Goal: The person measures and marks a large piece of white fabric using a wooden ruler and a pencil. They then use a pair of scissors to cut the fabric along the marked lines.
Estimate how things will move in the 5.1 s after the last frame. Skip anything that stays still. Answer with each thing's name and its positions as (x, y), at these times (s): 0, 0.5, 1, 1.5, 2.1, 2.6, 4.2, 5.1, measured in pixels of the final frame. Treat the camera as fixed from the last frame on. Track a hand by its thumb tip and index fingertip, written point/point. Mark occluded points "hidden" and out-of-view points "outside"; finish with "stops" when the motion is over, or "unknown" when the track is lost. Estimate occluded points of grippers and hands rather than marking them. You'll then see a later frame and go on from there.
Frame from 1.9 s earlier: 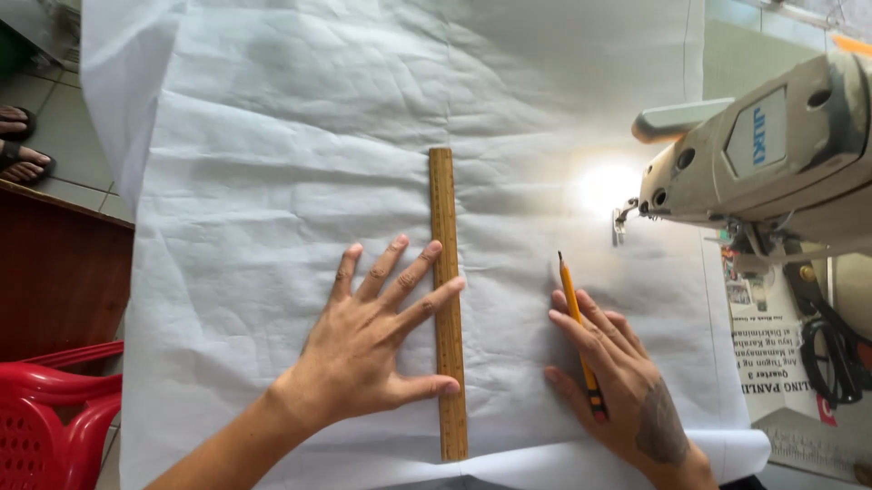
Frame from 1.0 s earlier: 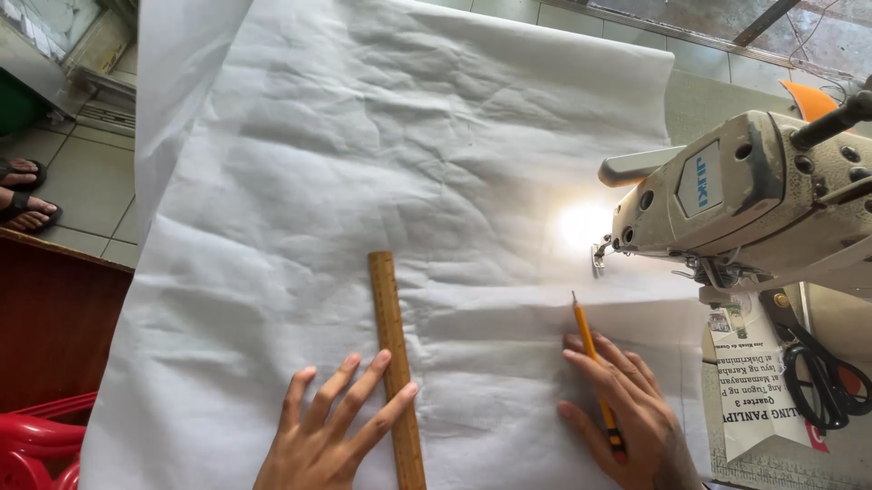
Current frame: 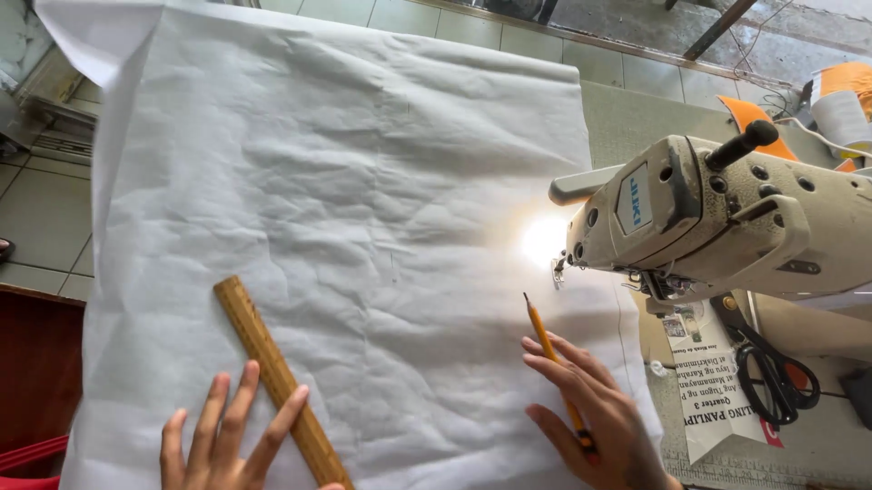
large white fabric: (347, 259) (340, 256) (311, 252) (316, 264) (315, 278) (315, 256) (315, 256) (326, 246)
wooden ruler: (287, 395) (338, 315) (299, 374) (292, 409) (306, 216) (341, 152) (353, 160) (344, 123)
yellow pencil: (560, 377) (524, 395) (570, 388) (560, 388) (558, 385) (543, 361) hidden (401, 239)
left hand: (296, 444)/(297, 381) (358, 371)/(339, 277) (341, 445)/(306, 355) (304, 454)/(304, 393) (319, 256)/(303, 171) (350, 191)/(344, 123) (362, 182)/(351, 118) unknown
right hand: (530, 413)/(525, 364) (497, 435)/(494, 385) (541, 423)/(534, 380) (532, 411)/(525, 373) (539, 408)/(527, 373) (518, 386)/(509, 343) (377, 119)/(387, 129) (385, 281)/(383, 233)

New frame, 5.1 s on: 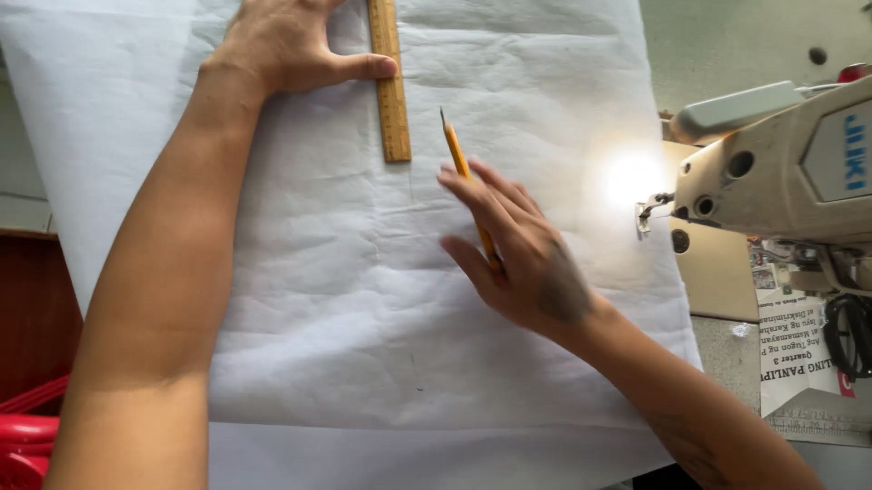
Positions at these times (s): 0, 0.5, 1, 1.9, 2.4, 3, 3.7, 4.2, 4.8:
large white fabric: (367, 194) (377, 187) (398, 232) (368, 273) (368, 273) (368, 273) (368, 273) (388, 246) (389, 223)
wooden ruler: (370, 12) outside (389, 187) (414, 177) (416, 184) (413, 190) (413, 186) (422, 110) (431, 25)
yellow pencil: (469, 188) (456, 90) (463, 20) (491, 102) (485, 107) (476, 126) (600, 391) (589, 292) (512, 247)
right hand: (447, 241)/(447, 181) (421, 129)/(439, 64) (436, 65)/(448, 1) (486, 113)/(482, 83) (466, 94)/(464, 107) (461, 120)/(483, 134) (580, 422)/(566, 367) (560, 321)/(562, 292) (486, 284)/(488, 233)

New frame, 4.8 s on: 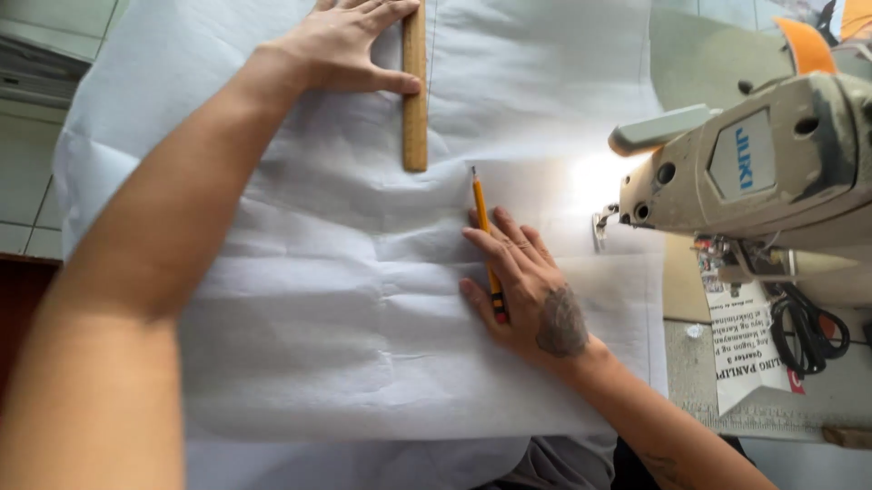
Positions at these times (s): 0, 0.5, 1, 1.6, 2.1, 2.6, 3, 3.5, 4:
large white fabric: (375, 225) (370, 263) (381, 279) (381, 279) (381, 279) (381, 279) (381, 279) (392, 307) (403, 281)
wooden ruler: (414, 48) (429, 253) (438, 246) (443, 244) (440, 254) (438, 257) (442, 273) (448, 188) (452, 109)
yellow pencil: (488, 245) (523, 250) (531, 248) (488, 189) (482, 207) outside (480, 320) (505, 267) (511, 218)
left hand: (418, 87)/(415, 6) (437, 315)/(432, 198) (443, 312)/(443, 197) (447, 311)/(445, 199) (446, 312)/(442, 201) (447, 317)/(445, 201) (448, 330)/(444, 220) unknown
right hand: (465, 280)/(466, 232) (499, 290)/(500, 240) (510, 269)/(510, 224) (480, 197)/(479, 162) (476, 221)/(464, 190) outside (449, 381)/(453, 323) (482, 308)/(481, 261) (498, 251)/(490, 219)

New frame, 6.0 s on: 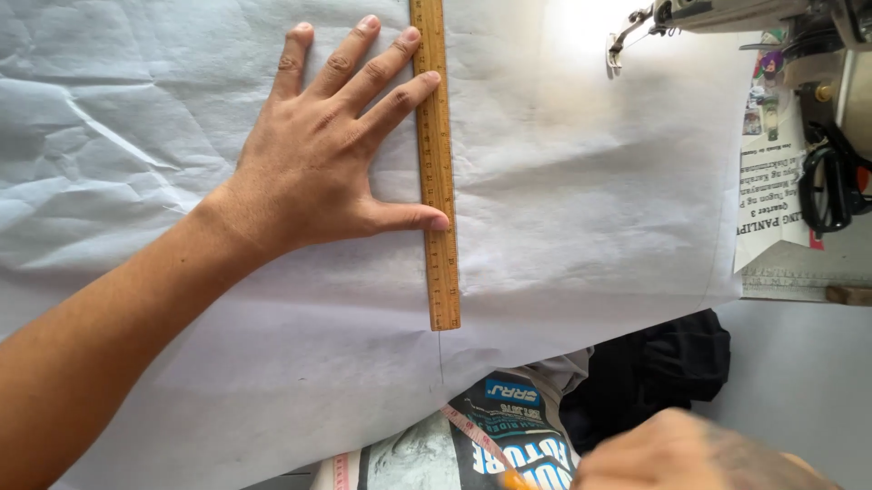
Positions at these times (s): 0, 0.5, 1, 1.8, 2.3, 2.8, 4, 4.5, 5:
large white fabric: (375, 204) (415, 157) (370, 83) (369, 167) (399, 164) stops
wooden ruler: (435, 147) (431, 34) outside (448, 173) (454, 179) (456, 184) (476, 233) outside (842, 131)
yellow pencil: (515, 480) (806, 174) (743, 128) (691, 201) (760, 200) (676, 161) (629, 424) outside outside
left hand: (449, 230)/(437, 78) (447, 78)/outside (454, 28)/outside (484, 262)/(457, 111) (494, 274)/(470, 125) (497, 276)/(472, 130) (512, 332)/(497, 185) (455, 378)/(553, 306) (501, 356)/(521, 328)
right hand: outside (589, 271)/(564, 235) (564, 215)/(566, 159) (537, 228)/(537, 178) (557, 229)/(555, 183) (529, 183)/(528, 144) (531, 397)/(496, 384) (859, 322)/(839, 281) (862, 190)/outside

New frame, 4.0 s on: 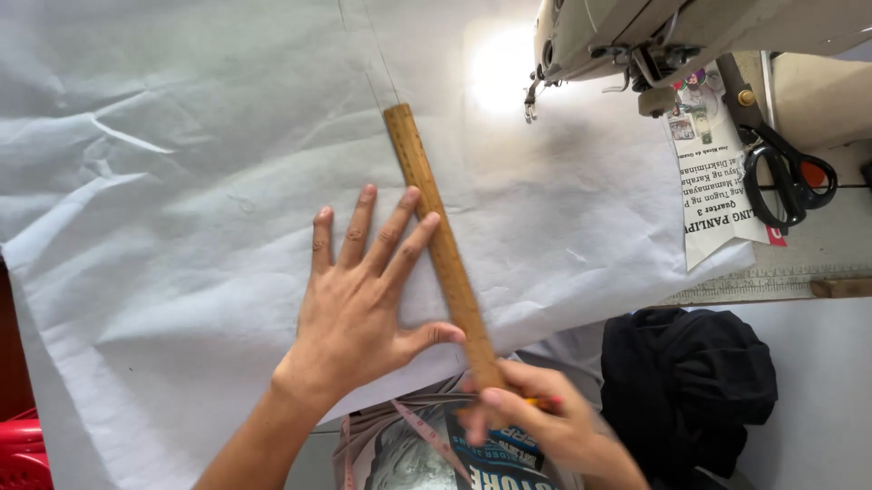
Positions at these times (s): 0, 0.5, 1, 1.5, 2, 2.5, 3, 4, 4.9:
wooden ruler: (447, 259) outside (811, 120) (781, 132) stops
yellow pencil: (534, 403) outside outside (771, 101) outside stops
black tailor's scissors: (770, 150) (770, 150) (770, 150) (771, 149) (773, 148) (755, 151) (751, 143) (785, 186) (753, 199)
printed paper pattern piece: (713, 174) (713, 174) (713, 174) (713, 174) (713, 174) (713, 174) (713, 174) (713, 174) (710, 212)
left hand: (468, 340)/(435, 215) (435, 391)/(501, 314) (463, 364)/(475, 337) (464, 362)/(477, 337) (465, 362)/(480, 331) (461, 370)/(478, 336) (462, 374)/(476, 336) (448, 365)/(477, 337) (447, 357)/(481, 334)
right hand: (499, 402)/(472, 394) (854, 307)/(828, 268) (834, 175)/(841, 155) (757, 138)/(778, 129) (766, 169)/(783, 146) (752, 187)/(784, 139) (767, 172)/(799, 147) (818, 223)/(815, 165) (791, 244)/(823, 211)

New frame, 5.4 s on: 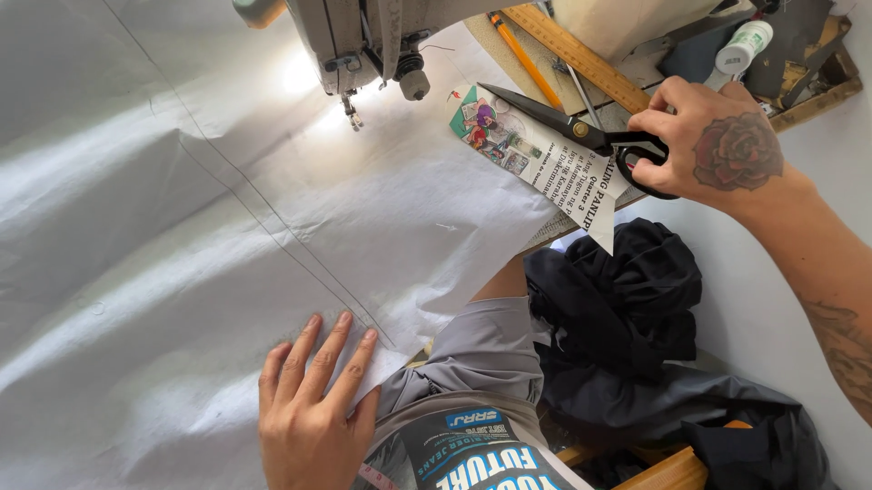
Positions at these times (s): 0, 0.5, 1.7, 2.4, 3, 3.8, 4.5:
large white fabric: (245, 225) (245, 225) (245, 225) (245, 225) (245, 225) (226, 373) (226, 369)
wooden ruler: (579, 57) (579, 57) (581, 106) (496, 101) stops
black tailor's scissors: (589, 136) (595, 151) (556, 191) (495, 340) (469, 403) (531, 447) (468, 401)
printed paper pattern piece: (542, 163) (542, 179) (517, 192) stops
left hand: (357, 368)/(372, 336) (358, 378)/(373, 344) (570, 204)/(579, 186) (520, 362)/(537, 348) (475, 416)/(498, 420) (350, 376)/(361, 383) (362, 377)/(366, 389)
right hand: (637, 159)/(637, 123) (650, 173)/(652, 140) (616, 238)/(606, 203) (597, 298)/(578, 317) (561, 461)/(508, 437) outside outside/(495, 463)

